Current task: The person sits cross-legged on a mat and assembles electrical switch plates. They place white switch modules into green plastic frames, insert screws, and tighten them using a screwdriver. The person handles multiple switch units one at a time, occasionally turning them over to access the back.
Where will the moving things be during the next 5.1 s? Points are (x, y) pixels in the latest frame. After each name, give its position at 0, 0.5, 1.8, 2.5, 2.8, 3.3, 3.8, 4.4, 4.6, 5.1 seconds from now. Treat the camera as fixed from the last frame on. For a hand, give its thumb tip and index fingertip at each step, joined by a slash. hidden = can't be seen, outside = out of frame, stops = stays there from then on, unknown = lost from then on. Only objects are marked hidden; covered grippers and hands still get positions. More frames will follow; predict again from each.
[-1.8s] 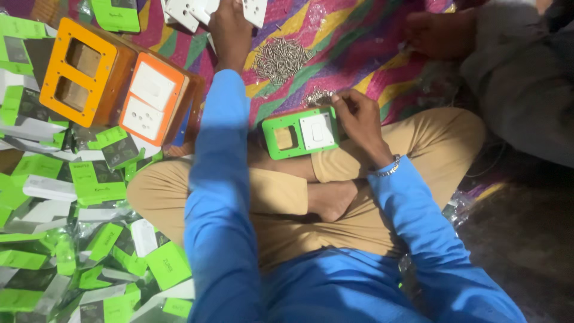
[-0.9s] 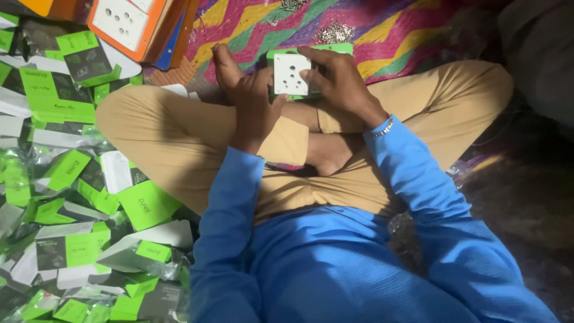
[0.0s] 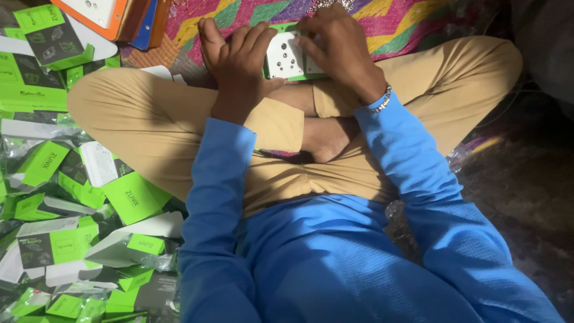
green plastic switch frame: (303, 51) (303, 51) (303, 51) (303, 51) (303, 51) (344, 95) (346, 94) (341, 97) (341, 99) (359, 90)
white socket module: (284, 56) (328, 68) (328, 68) (328, 68) (328, 68) (331, 107) (330, 101) (324, 101) (323, 102) (341, 93)
white rocker switch module: (315, 57) (315, 57) (315, 57) (315, 57) (380, 100) (366, 101) (366, 96) (359, 95) (357, 93) (377, 89)
wooden switch box: (303, 54) (303, 54) (303, 54) (303, 54) (303, 54) (344, 97) (346, 96) (341, 99) (341, 101) (359, 92)
left hand: (279, 80)/(273, 30) (294, 84)/(288, 36) (326, 91)/(320, 36) (322, 99)/(304, 40) (320, 112)/(313, 62) (314, 117)/(313, 78) (316, 117)/(314, 73) (326, 112)/(289, 70) (315, 91)/(278, 70) (316, 76)/(313, 66)
right hand: (299, 41)/(299, 28) (334, 34)/(334, 23) (386, 36)/(389, 23) (379, 42)/(380, 32) (368, 105)/(375, 64) (367, 115)/(368, 74) (372, 115)/(370, 73) (372, 111)/(375, 68) (390, 66)/(393, 49) (414, 51)/(396, 74)

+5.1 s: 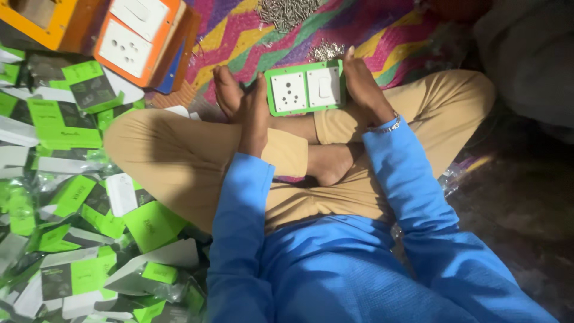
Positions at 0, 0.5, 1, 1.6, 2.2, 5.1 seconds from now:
green plastic switch frame: (306, 88) (315, 76) (334, 49) outside outside hidden
white socket module: (289, 92) (298, 78) (312, 39) outside outside hidden
white rocker switch module: (324, 87) (332, 76) (354, 55) outside outside hidden
wooden switch box: (306, 90) (315, 80) (328, 65) outside outside hidden
left hand: (262, 76)/(264, 71) (274, 55)/(245, 56) outside/(312, 13) (199, 64)/(175, 38) (225, 120)/(178, 85) (278, 177)/(251, 142)
right hand: (348, 46)/(341, 73) (358, 33)/(333, 49) (390, 28)/(374, 28) outside outside unknown

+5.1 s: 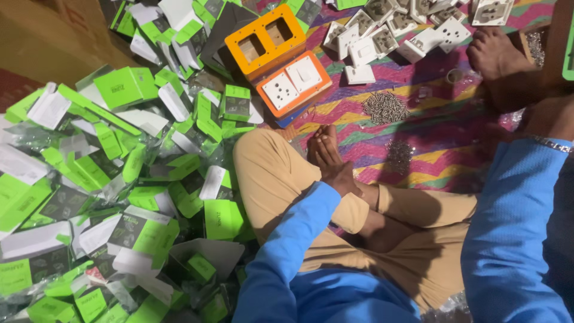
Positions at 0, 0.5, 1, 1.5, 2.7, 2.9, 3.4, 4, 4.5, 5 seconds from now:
green plastic switch frame: hidden outside outside outside (406, 147) (375, 164) (371, 161) (372, 167) (376, 169) (379, 169)
white socket module: hidden outside outside outside (391, 140) (360, 162) (358, 158) (359, 163) (364, 166) (366, 166)
white rocker switch module: hidden outside outside (571, 58) (421, 153) (390, 166) (386, 164) (385, 172) (389, 174) (393, 172)
wooden switch box: hidden (567, 47) (561, 45) (561, 50) (401, 156) (373, 168) (370, 164) (368, 167) (375, 171) (377, 171)
left hand: (357, 194)/(345, 164) (350, 194)/(340, 163) (349, 191)/(338, 160) (350, 193)/(339, 160) (352, 150)/(338, 117) (316, 118)/(304, 88) (296, 109)/(279, 66) (318, 123)/(314, 83) (352, 179)/(369, 145) (352, 181)/(370, 148)

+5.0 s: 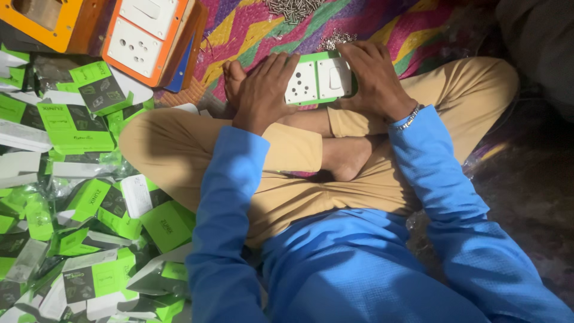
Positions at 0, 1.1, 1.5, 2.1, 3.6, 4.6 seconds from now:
green plastic switch frame: (317, 79) (330, 82) (331, 84) (340, 89) (349, 137) (348, 129)
white socket module: (300, 83) (312, 85) (313, 87) (317, 95) (339, 134) (341, 129)
white rocker switch module: (334, 77) (410, 55) (399, 68) (407, 57) hidden (421, 36)
wooden switch box: (317, 83) (338, 73) stops
left hand: (294, 106)/(296, 55) (303, 106)/(306, 56) (305, 108)/(307, 61) (316, 118)/(307, 61) (337, 134)/(330, 109) (342, 123)/(334, 101)
right hand: (337, 103)/(337, 46) (403, 74)/(406, 33) (383, 64)/(392, 40) (380, 68)/(379, 68) outside (347, 113)/(345, 105)

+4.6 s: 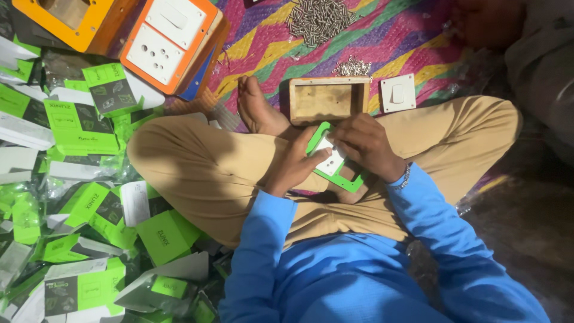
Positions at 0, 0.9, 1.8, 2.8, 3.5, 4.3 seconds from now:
green plastic switch frame: (335, 158) (342, 155) (338, 146) (344, 134) (296, 139) (318, 141)
white socket module: (327, 157) (334, 151) (331, 143) (333, 127) (308, 118) (327, 124)
left hand: (329, 152)/(323, 129) (335, 149)/(332, 128) (326, 128)/(323, 111) (327, 109)/(320, 95) (307, 102)/(318, 100) (313, 102)/(326, 100)
right hand: (334, 143)/(332, 136) (339, 139)/(338, 124) (334, 123)/(333, 110) (333, 108)/(334, 95) (371, 47)/(369, 43) (387, 40)/(387, 33)

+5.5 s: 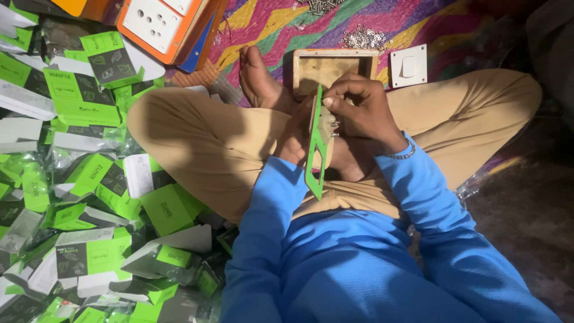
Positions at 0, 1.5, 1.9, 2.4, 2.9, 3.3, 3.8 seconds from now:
green plastic switch frame: (317, 142) (329, 151) (329, 154) stops
white socket module: (324, 123) (329, 131) (329, 135) stops
left hand: (308, 101)/(323, 94) (317, 109)/(328, 94) (314, 115)/(325, 103) (317, 118)/(327, 104) (314, 119)/(322, 110) stops
right hand: (327, 102)/(327, 99) (336, 107)/(332, 111) (333, 112)/(332, 117) (334, 103)/(334, 116) (334, 111)/(327, 102) (336, 114)/(327, 109) (329, 117)/(324, 111)

